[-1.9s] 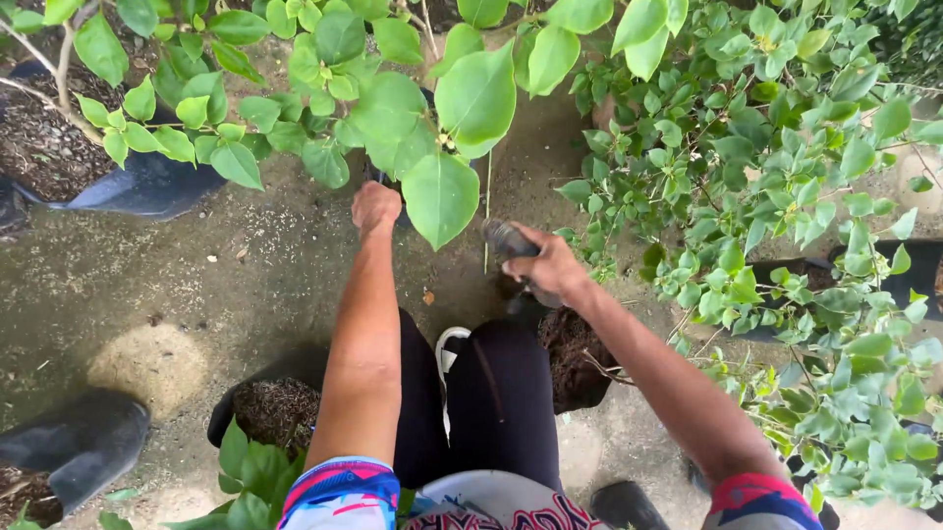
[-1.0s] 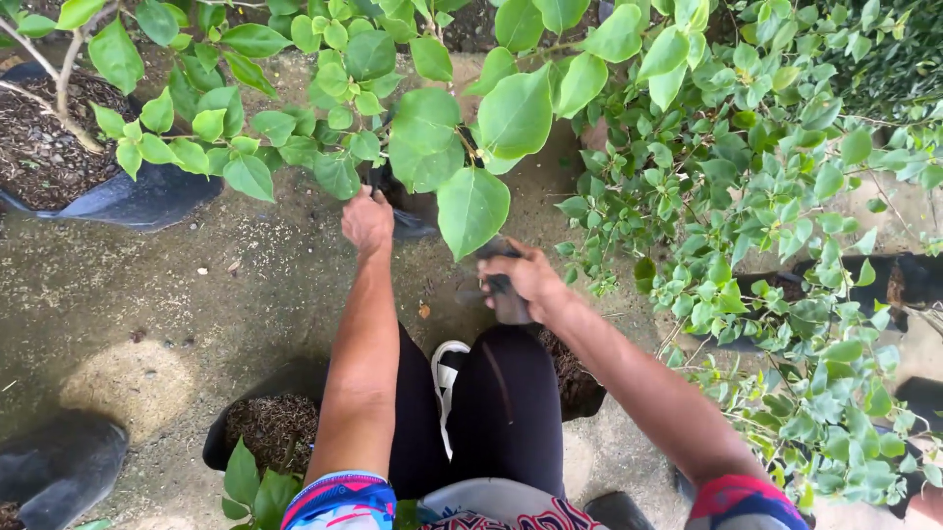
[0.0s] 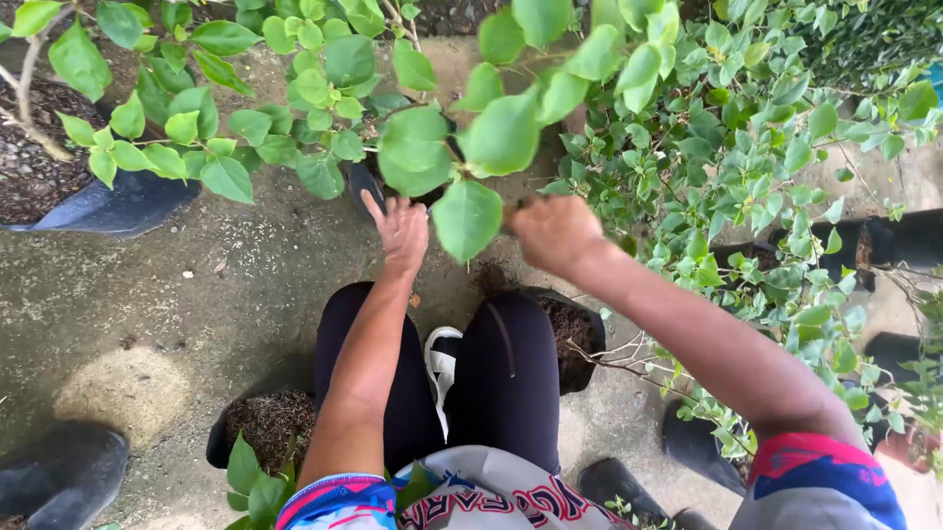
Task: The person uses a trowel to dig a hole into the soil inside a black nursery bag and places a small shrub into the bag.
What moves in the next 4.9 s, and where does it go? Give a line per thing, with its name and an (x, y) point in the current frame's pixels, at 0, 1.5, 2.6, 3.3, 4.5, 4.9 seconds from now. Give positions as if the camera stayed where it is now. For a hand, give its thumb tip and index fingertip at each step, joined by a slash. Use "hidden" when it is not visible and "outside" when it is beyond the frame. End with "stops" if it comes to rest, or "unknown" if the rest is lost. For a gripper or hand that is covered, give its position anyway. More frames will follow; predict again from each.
blade-like trowel with dark handle: (508, 216) (506, 217) hidden (487, 197) (503, 187) (453, 158)
left hand: (418, 217)/(418, 218) (418, 217)/(418, 216) (412, 223)/(411, 220) (411, 226)/(410, 220) (381, 173)/(375, 159) (359, 190)/(356, 159)
right hand: (538, 235)/(518, 220) (524, 251)/(505, 197) (507, 203)/(470, 182) (533, 215)/(532, 207) (512, 225)/(508, 172) (465, 195)/(460, 170)

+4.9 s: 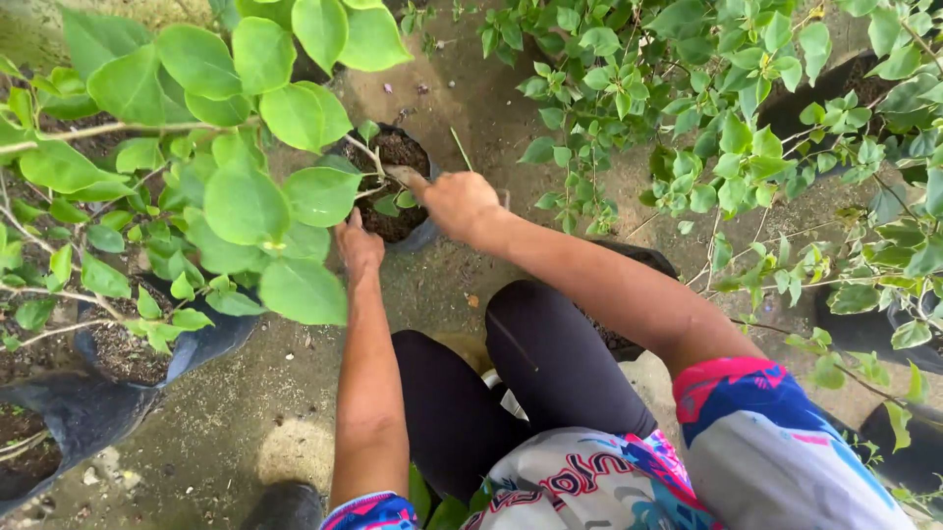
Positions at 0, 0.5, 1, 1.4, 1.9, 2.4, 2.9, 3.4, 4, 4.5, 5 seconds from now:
blade-like trowel with dark handle: (411, 180) (443, 208) (452, 197) (463, 215) (467, 222) (471, 229) (474, 235) hidden hidden (403, 272) (456, 300)
left hand: (369, 234)/(354, 208) (359, 246)/(338, 221) (363, 239)/(339, 215) (366, 230)/(340, 206) (374, 224)/(347, 202) (381, 224)/(351, 202) (385, 220)/(350, 200) (381, 218)/(350, 202) (380, 222)/(367, 199) (379, 229)/(368, 210) (377, 237)/(363, 214)
right hand: (439, 208)/(425, 185) (486, 245)/(454, 197) (467, 224)/(456, 175) (497, 231)/(469, 197) (397, 240)/(378, 203) (396, 225)/(377, 212) (416, 214)/(399, 185) (418, 241)/(396, 215) (418, 245)/(396, 201) (434, 303)/(408, 275) (438, 276)/(436, 272)

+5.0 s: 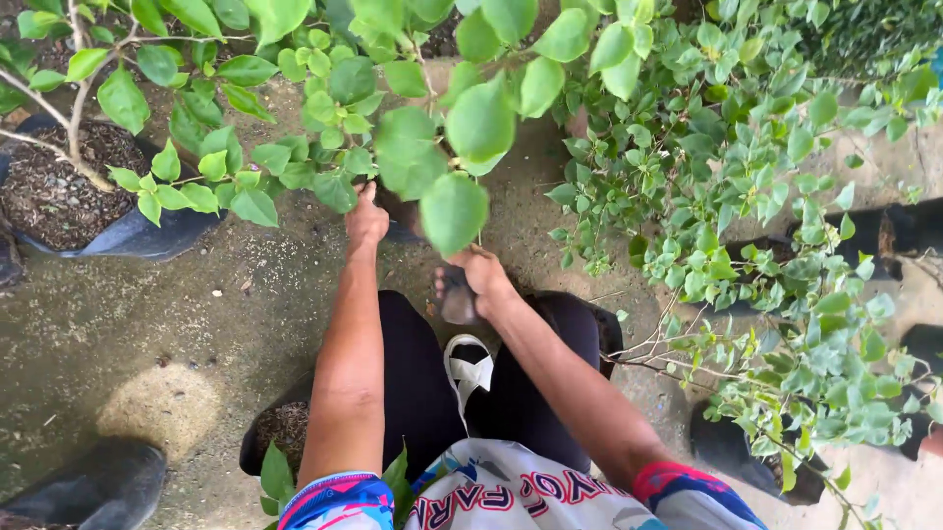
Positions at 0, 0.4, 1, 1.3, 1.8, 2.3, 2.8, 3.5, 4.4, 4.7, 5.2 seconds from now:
blade-like trowel with dark handle: (454, 280) (456, 264) (459, 242) (496, 240) (472, 200) (476, 189) (484, 178) (487, 180) (484, 210) (485, 218) (475, 205)
left hand: (375, 208)/(371, 181) (375, 207)/(370, 178) (414, 226)/(410, 201) (407, 227)/(414, 199) (410, 232)/(418, 205) (410, 231)/(399, 194) (416, 224)/(416, 204) (456, 216)/(463, 197) (452, 217)/(452, 212) (431, 226)/(430, 219) (423, 216)/(421, 209)
right hand: (450, 252)/(446, 250) (434, 269)/(436, 260) (452, 259)/(466, 240) (493, 275)/(516, 232) (487, 249)/(486, 209) (492, 227)/(486, 185) (496, 203)/(492, 162) (491, 229)/(497, 195) (481, 226)/(482, 203) (488, 261)/(506, 213) (483, 245)/(490, 201)

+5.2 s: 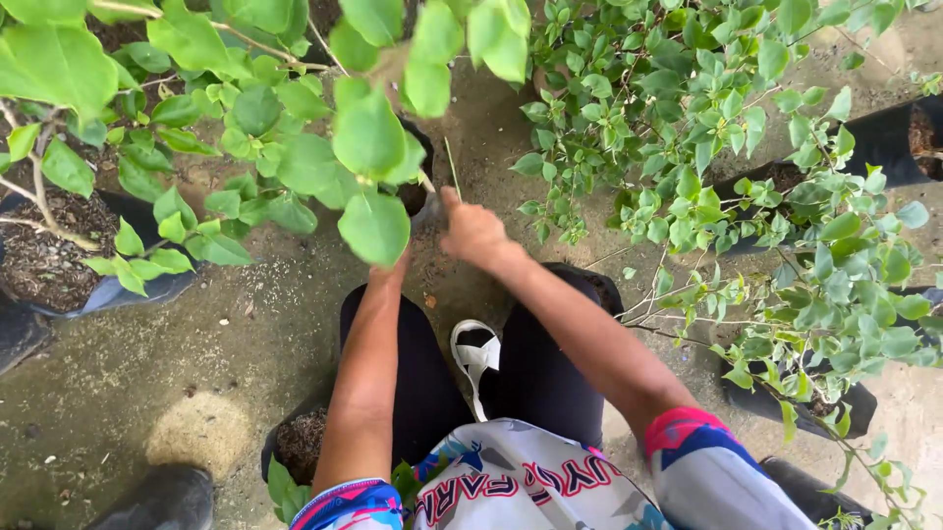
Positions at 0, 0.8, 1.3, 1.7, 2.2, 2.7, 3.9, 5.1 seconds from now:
blade-like trowel with dark handle: (435, 199) (442, 228) (459, 226) (391, 235) (442, 230) (402, 226) (419, 215) hidden
left hand: (397, 216)/(394, 209) (387, 228)/(384, 221) (368, 225)/(364, 218) (367, 230)/(364, 226) (376, 227)/(368, 224) (375, 228)/(369, 225) (385, 214)/(370, 203) (382, 229)/(368, 216)
right hand: (450, 237)/(450, 191) (466, 248)/(445, 222) (479, 258)/(459, 207) (426, 259)/(406, 230) (451, 256)/(449, 214) (445, 251)/(444, 235) (438, 247)/(430, 223) (435, 258)/(424, 242)

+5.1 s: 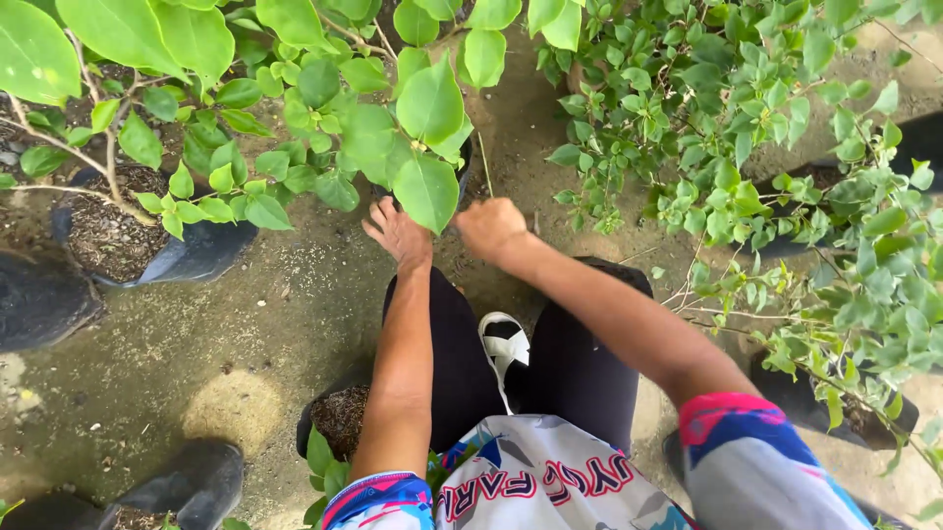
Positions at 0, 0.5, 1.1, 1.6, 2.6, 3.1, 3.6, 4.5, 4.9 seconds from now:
blade-like trowel with dark handle: hidden hidden (480, 216) (461, 210) (452, 234) (424, 248) (276, 289) (144, 249) (186, 263)
left hand: (417, 213)/(405, 200) (416, 209)/(405, 195) (425, 213)/(415, 205) (430, 213)/(427, 204) (395, 198)/(397, 202) (387, 167)/(393, 160) (215, 245)/(231, 234) (160, 253)/(164, 281) (168, 266)/(187, 273)
right hand: (471, 238)/(461, 223) (463, 249)/(450, 217) (480, 226)/(477, 223) (457, 248)/(477, 209) (482, 281)/(467, 223) (478, 297)/(440, 237) (353, 305)/(309, 265) (197, 245)/(140, 232) (260, 267)/(199, 249)

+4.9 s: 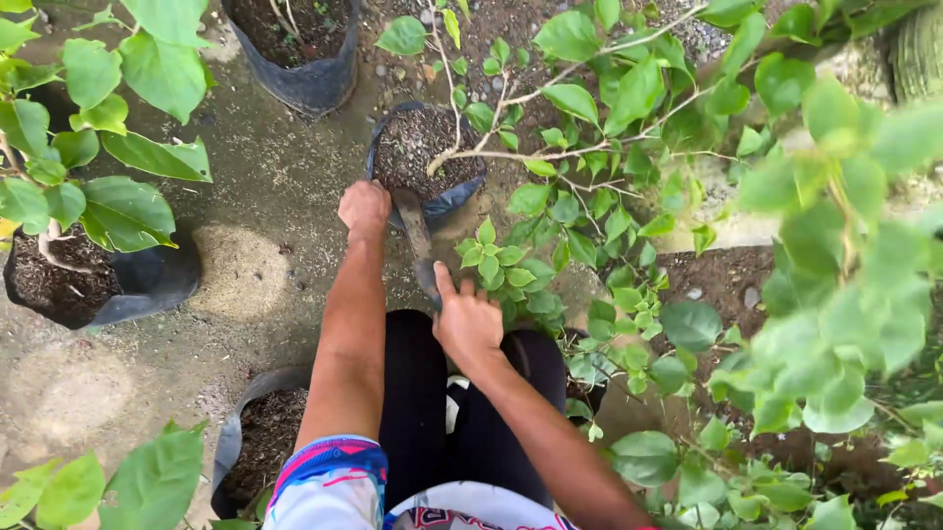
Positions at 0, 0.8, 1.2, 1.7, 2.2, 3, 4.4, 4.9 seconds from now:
blade-like trowel with dark handle: (421, 253) (402, 237) (434, 244) (452, 252) (479, 261) (460, 278) (396, 254) (415, 249)
left hand: (375, 181)/(370, 194) (366, 192)/(347, 187) (356, 205)/(343, 185) (427, 233)/(429, 222) (406, 230)/(405, 218) (384, 226)/(379, 221) (358, 211)/(348, 210) (406, 214)/(394, 216)
right hand: (440, 318)/(440, 264) (431, 295)/(413, 248) (426, 301)/(446, 263) (482, 298)/(471, 262) (478, 319)/(494, 260) (482, 334)/(480, 279) (420, 310)/(411, 255) (399, 302)/(423, 259)

